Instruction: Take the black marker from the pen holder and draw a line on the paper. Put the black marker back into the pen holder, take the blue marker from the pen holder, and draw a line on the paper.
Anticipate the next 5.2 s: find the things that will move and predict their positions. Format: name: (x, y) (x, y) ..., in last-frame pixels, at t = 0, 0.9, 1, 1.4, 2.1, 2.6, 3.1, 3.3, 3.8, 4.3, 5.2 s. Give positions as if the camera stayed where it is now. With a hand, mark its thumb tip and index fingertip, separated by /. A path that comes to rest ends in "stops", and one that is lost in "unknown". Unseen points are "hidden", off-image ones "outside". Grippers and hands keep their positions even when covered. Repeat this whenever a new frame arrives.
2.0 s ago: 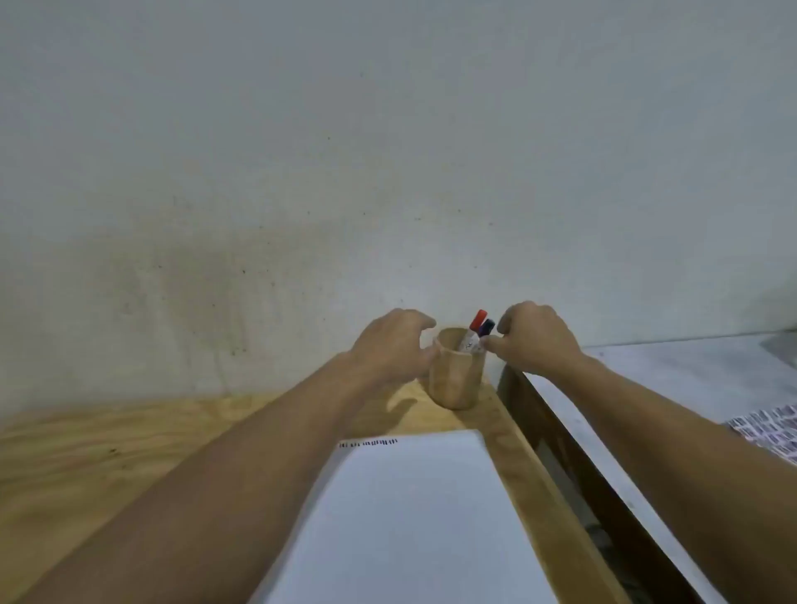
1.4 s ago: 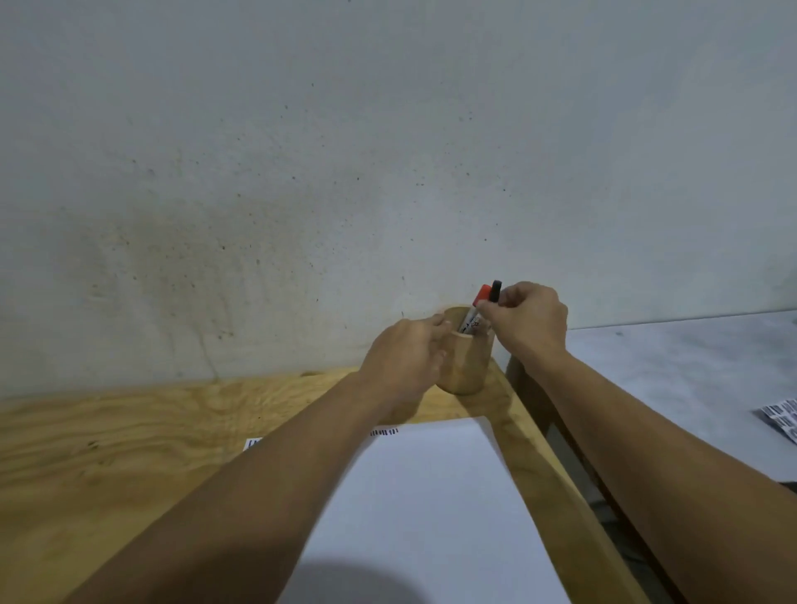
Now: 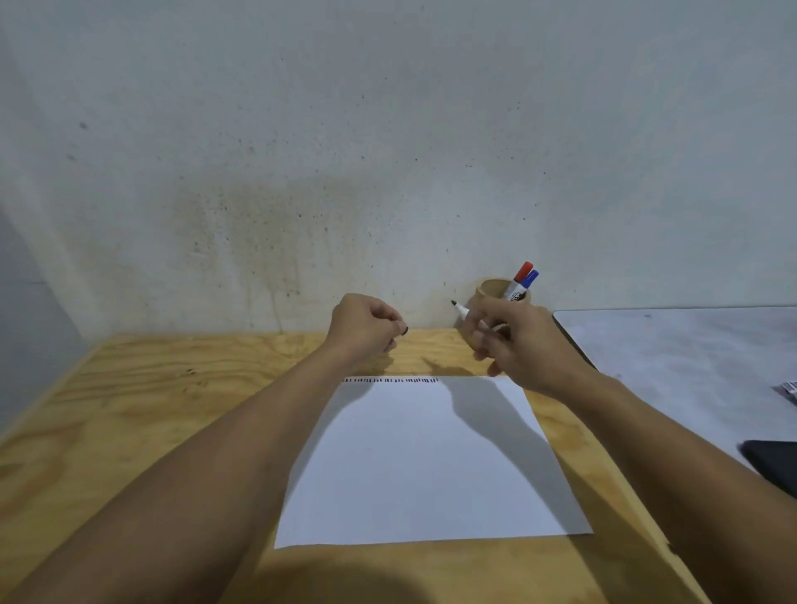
black marker: (479, 321) (496, 346) (491, 347) (487, 356) (495, 353) (494, 339) (487, 327) (488, 326) (496, 313) (552, 228) (518, 288)
black marker cap: (403, 330) (403, 346) (403, 348) (403, 354) (403, 354) (404, 347) (422, 334) (425, 334) (445, 324) (569, 277) (542, 279)
left hand: (399, 326)/(401, 327) (428, 379)/(423, 369) (434, 391)/(426, 379) (437, 395)/(426, 380) (434, 394)/(420, 379) (405, 357)/(408, 355) (413, 337)/(420, 336) (417, 337)/(424, 338) (441, 327)/(444, 324) (488, 325)/(491, 287) (476, 329)/(490, 289)
right hand: (484, 331)/(468, 328) (461, 359)/(465, 358) (457, 365)/(461, 360) (455, 371)/(455, 371) (459, 364)/(459, 364) (465, 340)/(464, 340) (460, 325)/(464, 324) (462, 323)/(466, 322) (472, 307)/(466, 320) (543, 241)/(550, 241) (523, 260)/(535, 273)

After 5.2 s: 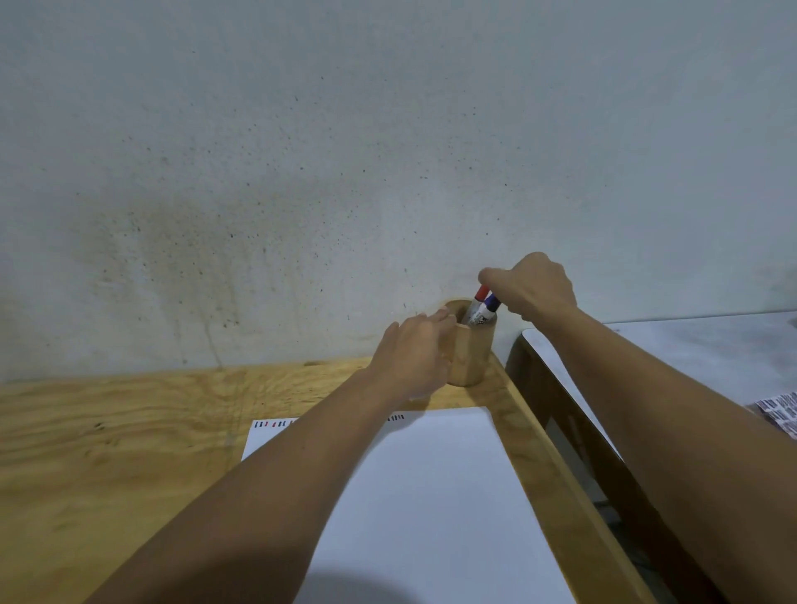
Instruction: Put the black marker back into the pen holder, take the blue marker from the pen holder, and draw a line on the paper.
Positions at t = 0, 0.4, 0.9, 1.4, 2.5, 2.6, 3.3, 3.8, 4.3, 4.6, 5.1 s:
blue marker: (486, 310) (480, 307) (513, 265) (444, 370) (480, 360) (472, 372) (456, 385) (455, 391) (463, 389) (465, 387) (464, 355)
blue marker cap: (493, 301) (493, 265) (493, 204) (414, 365) (350, 391) (353, 393) (357, 392) (360, 391) (360, 391) (360, 391) (392, 363)
left hand: (440, 360)/(454, 313) (441, 360)/(454, 312) (447, 338)/(441, 291) (409, 368)/(415, 355) (349, 403)/(357, 394) (353, 406)/(361, 400) (391, 424)/(387, 407) (400, 438)/(384, 441) (388, 418)/(380, 405) (359, 396)/(364, 382) (386, 363)/(389, 361)
right hand: (487, 280)/(500, 294) (484, 282)/(495, 291) (495, 210)/(488, 200) (433, 373)/(440, 351) (439, 371)/(440, 377) (431, 383)/(432, 387) (421, 403)/(428, 407) (420, 408)/(422, 408) (424, 401)/(428, 399) (430, 397)/(432, 385) (434, 350)/(434, 351)

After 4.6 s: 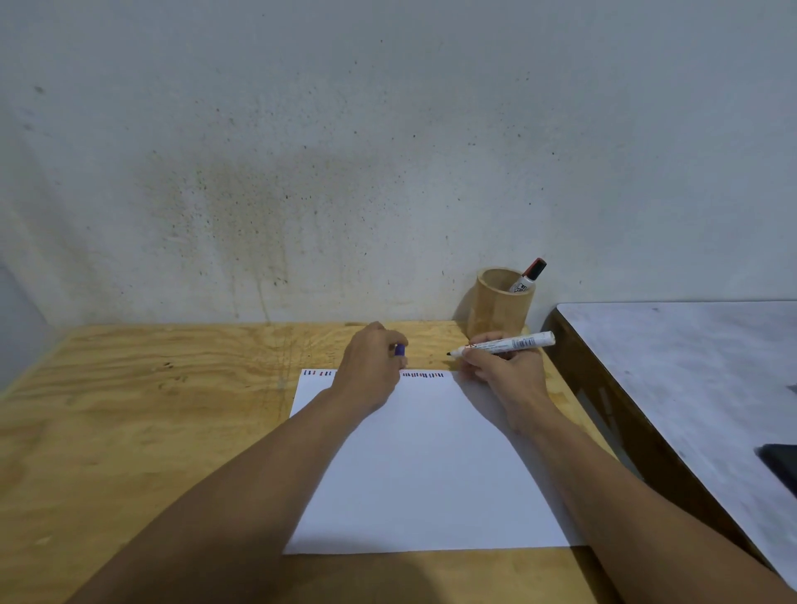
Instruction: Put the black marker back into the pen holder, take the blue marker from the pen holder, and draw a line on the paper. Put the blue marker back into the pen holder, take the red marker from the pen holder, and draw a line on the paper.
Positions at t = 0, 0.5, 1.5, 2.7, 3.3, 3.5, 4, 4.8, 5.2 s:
blue marker: (503, 346) (505, 312) (567, 226) (522, 275) (500, 271) stops
red marker: hidden hidden hidden hidden (525, 229) (554, 188) (517, 333) (508, 327) (514, 322)
blue marker cap: (398, 350) (433, 321) (563, 286) (532, 256) (504, 253) stops
red marker cap: hidden hidden hidden hidden (554, 196) (584, 126) (458, 304) (385, 341) (393, 347)
left hand: (398, 355)/(402, 343) (427, 322)/(429, 320) (466, 309)/(456, 292) (465, 321)/(493, 288) (469, 325)/(493, 294) (478, 323)/(493, 282) (450, 312)/(458, 295) (388, 348)/(392, 349) (409, 352)/(391, 326)
right hand: (466, 356)/(469, 347) (474, 310)/(474, 311) (555, 245)/(551, 258) (525, 270)/(536, 273) (533, 199)/(569, 188) (566, 135)/(590, 132) (477, 312)/(477, 311) (482, 333)/(463, 315) (477, 334)/(472, 342)

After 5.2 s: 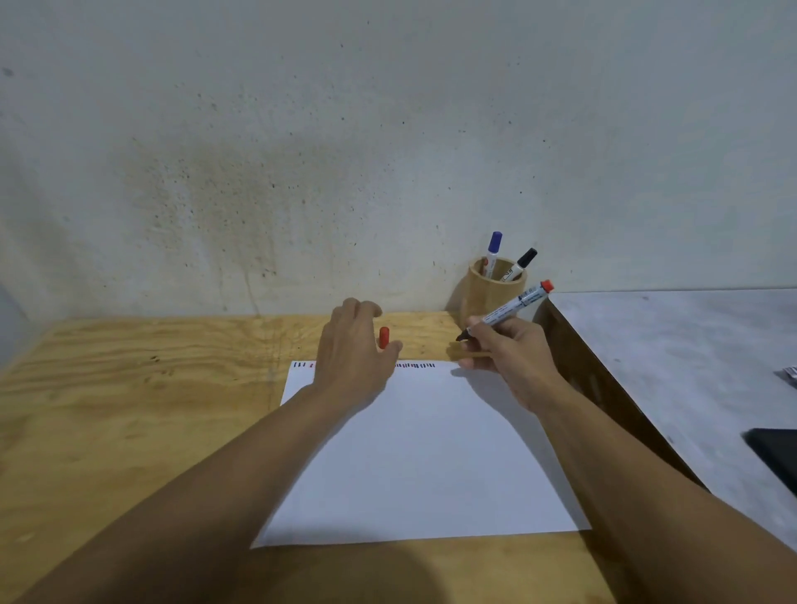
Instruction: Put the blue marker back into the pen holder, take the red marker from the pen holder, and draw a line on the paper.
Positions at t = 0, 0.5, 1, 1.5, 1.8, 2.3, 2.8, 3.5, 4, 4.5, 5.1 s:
red marker: (506, 310) (490, 334) (485, 340) (492, 337) (495, 337) (491, 311) (491, 303) (550, 277) (538, 248) (505, 254) (511, 264)
red marker cap: (384, 336) (384, 336) (384, 336) (384, 336) (384, 336) (418, 316) (435, 315) (535, 320) (526, 270) (519, 229) (521, 246)
left hand: (400, 341)/(382, 316) (429, 402)/(421, 364) (429, 403)/(420, 364) (429, 402)/(420, 371) (398, 339)/(388, 314) (413, 316)/(415, 313) (428, 318)/(429, 317) (451, 317)/(435, 300) (484, 323)/(486, 273) (476, 312)/(486, 271) (481, 333)/(485, 268)
right hand: (469, 322)/(463, 331) (449, 351)/(456, 347) (445, 357)/(451, 354) (451, 349)/(455, 350) (453, 348)/(462, 346) (460, 309)/(463, 309) (458, 298)/(459, 307) (539, 275)/(521, 298) (565, 219)/(555, 227) (506, 232)/(519, 217) (516, 241)/(526, 226)

